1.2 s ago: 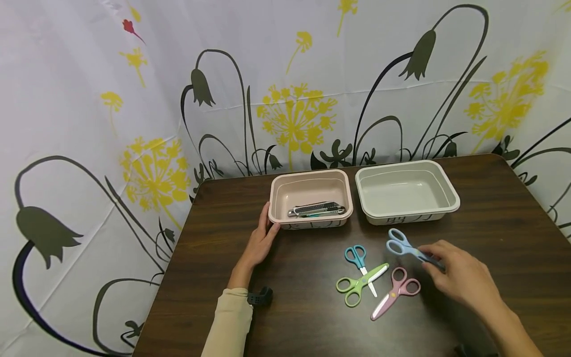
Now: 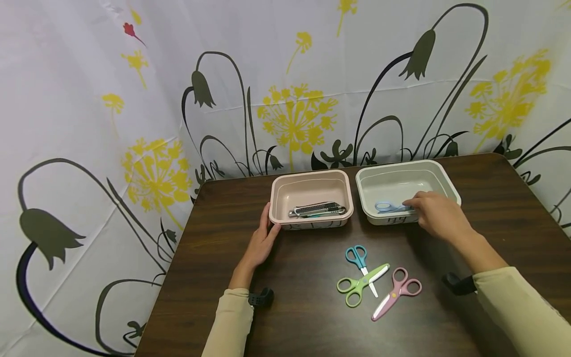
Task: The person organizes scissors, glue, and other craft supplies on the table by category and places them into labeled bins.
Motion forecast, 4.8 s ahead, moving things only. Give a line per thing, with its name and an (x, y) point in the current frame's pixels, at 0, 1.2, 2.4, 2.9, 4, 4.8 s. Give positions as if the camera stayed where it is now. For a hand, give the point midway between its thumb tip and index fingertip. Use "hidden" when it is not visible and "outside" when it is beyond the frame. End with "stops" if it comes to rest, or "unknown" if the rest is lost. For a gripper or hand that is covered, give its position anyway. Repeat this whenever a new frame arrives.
pink scissors: (396, 293) (396, 293) (392, 296) (390, 298) (393, 312) (406, 236)
right hand: (400, 207) (397, 203) (378, 296) (377, 297) (379, 305) (394, 232)

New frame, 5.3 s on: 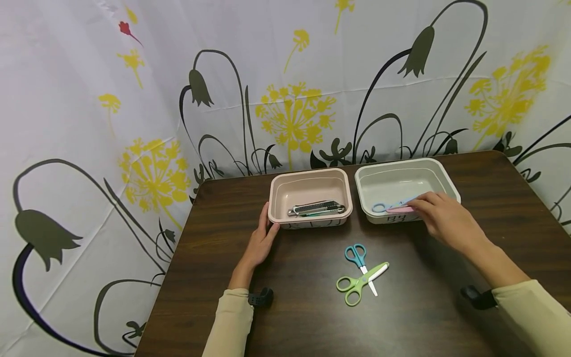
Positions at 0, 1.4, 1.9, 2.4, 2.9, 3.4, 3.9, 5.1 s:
green scissors: (362, 281) (362, 281) (362, 281) (362, 281) (361, 282) (361, 282) (368, 285) (383, 247)
right hand: (398, 208) (402, 204) (391, 206) (356, 265) (350, 277) (351, 277) (359, 277) (374, 246)

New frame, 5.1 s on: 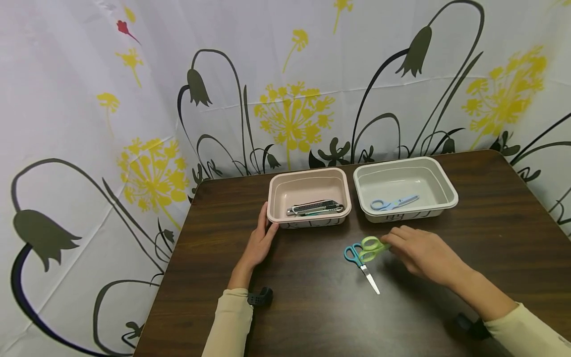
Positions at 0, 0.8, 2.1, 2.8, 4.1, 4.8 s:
green scissors: (381, 246) (412, 198) hidden hidden (421, 205) (421, 205)
right hand: (373, 244) (406, 199) (405, 207) (406, 202) (355, 272) (359, 268)

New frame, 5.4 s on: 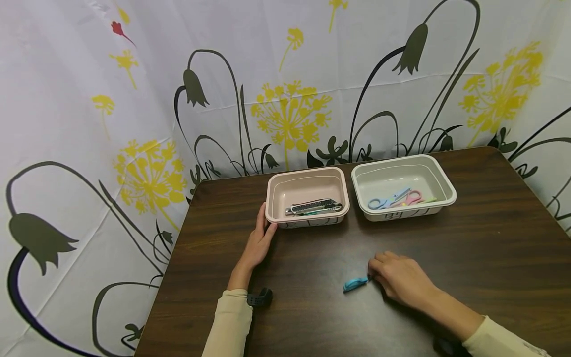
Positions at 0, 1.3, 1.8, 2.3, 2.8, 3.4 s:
green scissors: (419, 203) hidden hidden hidden hidden (403, 201)
teal-handled scissors: (364, 280) (406, 209) (408, 203) (399, 205) stops
right hand: (362, 273) (403, 209) stops

